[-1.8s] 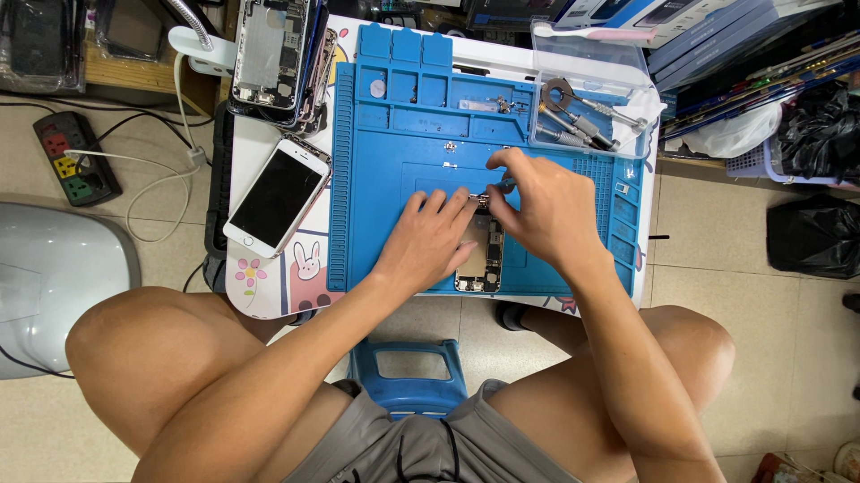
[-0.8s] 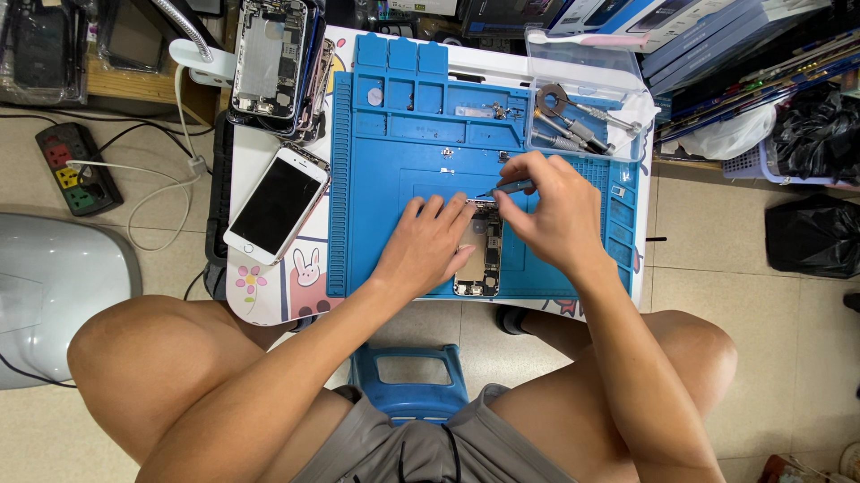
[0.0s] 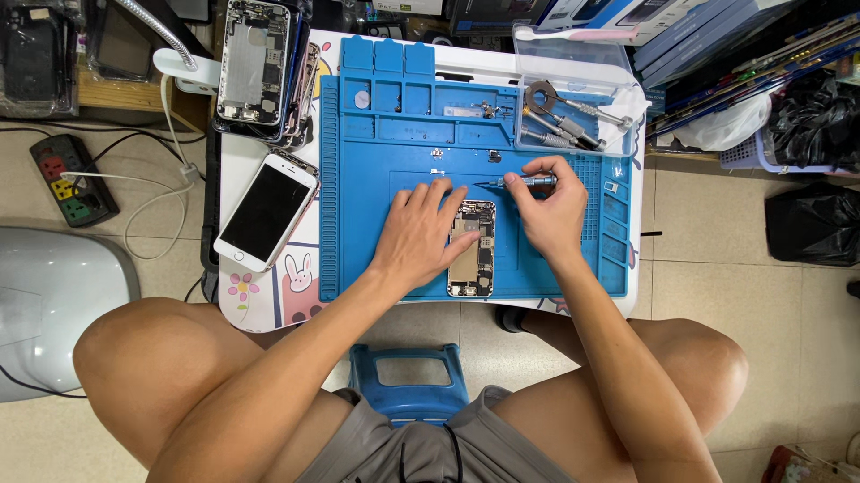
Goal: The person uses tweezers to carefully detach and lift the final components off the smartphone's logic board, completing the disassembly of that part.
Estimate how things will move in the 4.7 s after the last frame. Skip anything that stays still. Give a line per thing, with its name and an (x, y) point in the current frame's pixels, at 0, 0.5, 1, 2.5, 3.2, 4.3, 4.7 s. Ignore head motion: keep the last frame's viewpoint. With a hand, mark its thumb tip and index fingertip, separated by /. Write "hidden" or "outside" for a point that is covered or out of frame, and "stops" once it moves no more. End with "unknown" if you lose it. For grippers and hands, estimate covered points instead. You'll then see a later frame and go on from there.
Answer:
blue and silver precision screwdriver: (524, 181) (525, 181) (583, 159) (580, 120) stops
curved metal tweezers: hidden hidden (549, 218) (549, 218) (543, 208) (503, 212) (502, 212)
left hand: (480, 233)/(464, 192) (492, 233)/(472, 188) (491, 238)/(474, 186) (462, 246)/(461, 204) (461, 246)/(460, 204) (463, 244)/(459, 208) (462, 247)/(453, 225)
right hand: (514, 174)/(529, 170) (511, 175)/(528, 170) (568, 142)/(576, 151) (571, 159)/(571, 164) (532, 206)/(539, 198) (494, 208)/(495, 208) (494, 207)/(495, 207)

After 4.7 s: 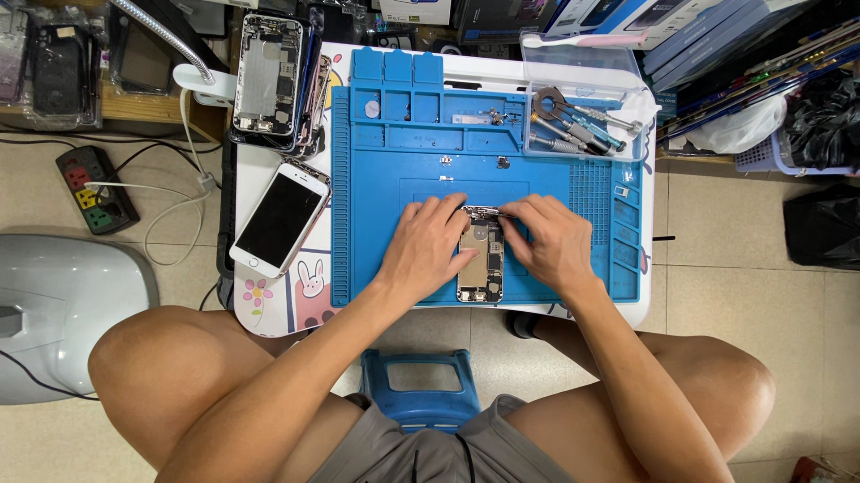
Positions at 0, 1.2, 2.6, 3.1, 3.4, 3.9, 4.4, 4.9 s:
curved metal tweezers: (511, 219) (506, 216) (507, 218) (508, 218) (508, 217) (507, 217) (507, 217) (511, 197)
left hand: (471, 253)/(461, 232) (471, 253)/(463, 231) (471, 253)/(464, 230) (471, 253)/(464, 230) (472, 253)/(464, 230) (471, 252)/(464, 229) (471, 252)/(465, 228) (473, 252)/(467, 213)
right hand: (503, 213)/(503, 213) (496, 210)/(499, 213) (498, 214)/(500, 215) (499, 213)/(502, 215) (496, 214)/(499, 216) (498, 213)/(501, 215) (498, 213)/(500, 218) (511, 195)/(507, 199)

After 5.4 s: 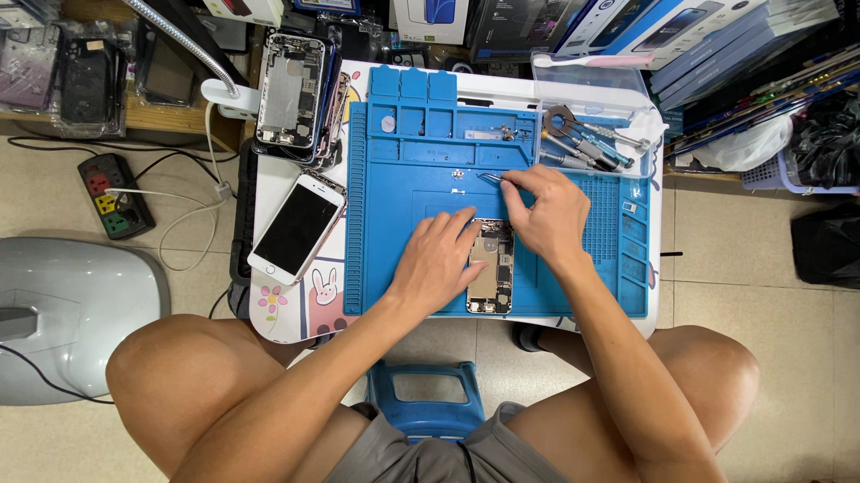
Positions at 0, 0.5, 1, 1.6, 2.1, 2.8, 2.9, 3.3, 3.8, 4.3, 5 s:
curved metal tweezers: (505, 182) (507, 184) (502, 182) (503, 183) (500, 181) (498, 181) (498, 181) (499, 182) (526, 184) (547, 208) (545, 208)
right hand: (509, 179)/(502, 179) (505, 181)/(502, 179) (503, 181)/(500, 178) (503, 182)/(501, 178) (499, 181)/(495, 178) (498, 182)/(494, 181) (499, 181)/(495, 180) (498, 182)/(495, 180) (529, 186)/(510, 181) (534, 206)/(542, 179) (526, 205)/(522, 204)

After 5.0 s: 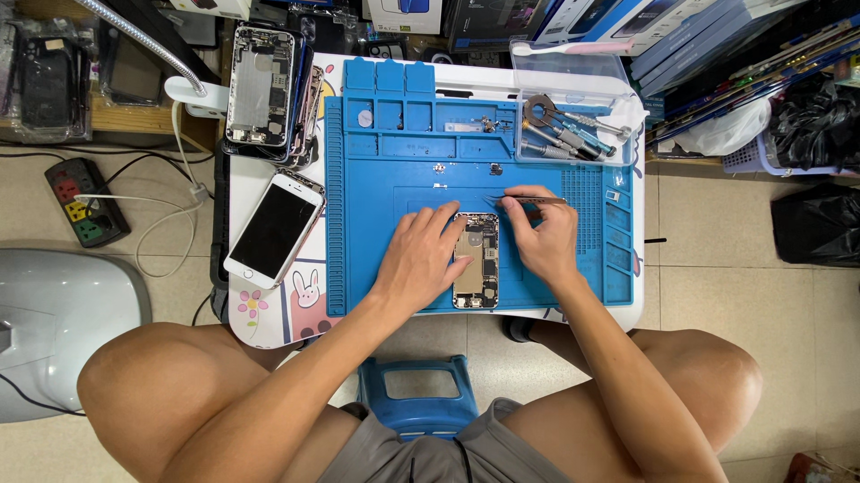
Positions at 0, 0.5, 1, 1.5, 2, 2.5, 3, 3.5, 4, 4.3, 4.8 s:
curved metal tweezers: (528, 200) (518, 204) (517, 203) (511, 184) (496, 175) (499, 176) (499, 177) (549, 204) (530, 231) (494, 241) (485, 239)
right hand: (509, 197)/(504, 197) (500, 200)/(495, 198) (499, 198)/(495, 195) (491, 179)/(486, 175) (481, 171)/(477, 167) (482, 171)/(479, 169) (482, 172)/(477, 168) (532, 205)/(538, 182) (525, 238)/(531, 220) (490, 240)/(488, 231) (479, 240)/(485, 239)

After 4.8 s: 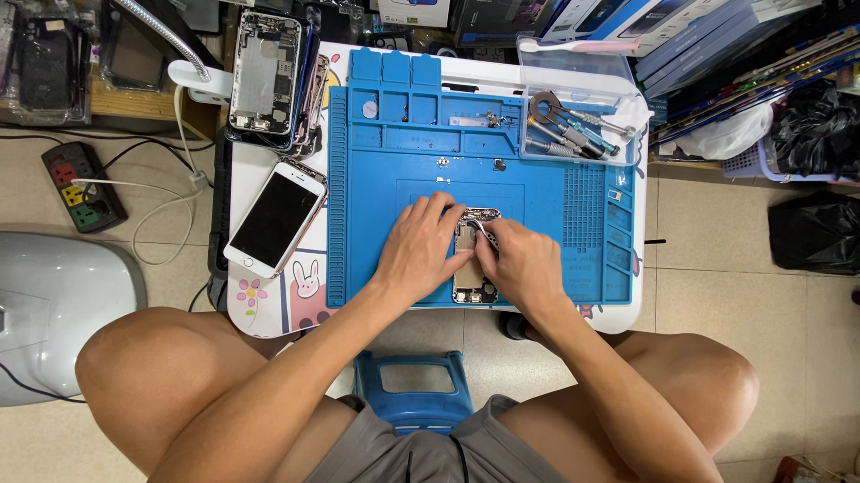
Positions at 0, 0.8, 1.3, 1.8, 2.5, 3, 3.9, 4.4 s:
curved metal tweezers: (486, 233) (483, 232) (483, 232) (493, 235) (491, 234) (526, 213) (501, 231) (495, 233)
right hand: (481, 235)/(486, 233) (479, 233)/(482, 234) (478, 231)/(478, 231) (490, 232)/(491, 234) (484, 231)/(487, 231) (517, 212)/(516, 213) (491, 231)/(490, 227) (495, 233)/(489, 230)

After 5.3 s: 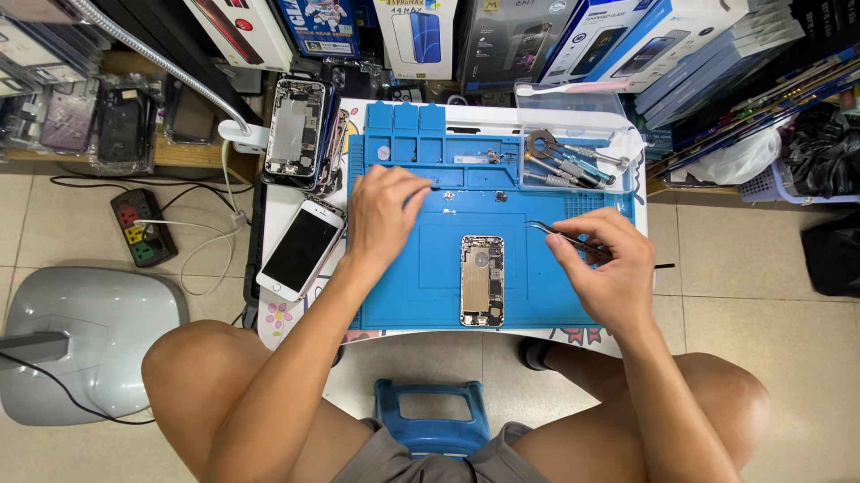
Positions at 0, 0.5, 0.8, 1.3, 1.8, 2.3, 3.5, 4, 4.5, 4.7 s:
curved metal tweezers: (567, 239) (572, 243) (567, 247) (556, 249) (556, 246) (550, 231) (534, 245) (521, 326) stops
small dark phone component: (429, 189) (405, 174) stops
left hand: (424, 187)/(430, 187) (404, 179)/(399, 178) (407, 176)/(403, 176) (405, 182)/(402, 174) (411, 182)/(415, 184) (450, 209)/(444, 209) (498, 330)/(496, 265) stops
right hand: (552, 232)/(552, 226) (558, 239)/(559, 231) (552, 243)/(553, 236) (542, 242)/(541, 236) (541, 240)/(539, 234) (540, 229)/(539, 223) (529, 249)/(531, 245) (509, 294)/(505, 303) stops

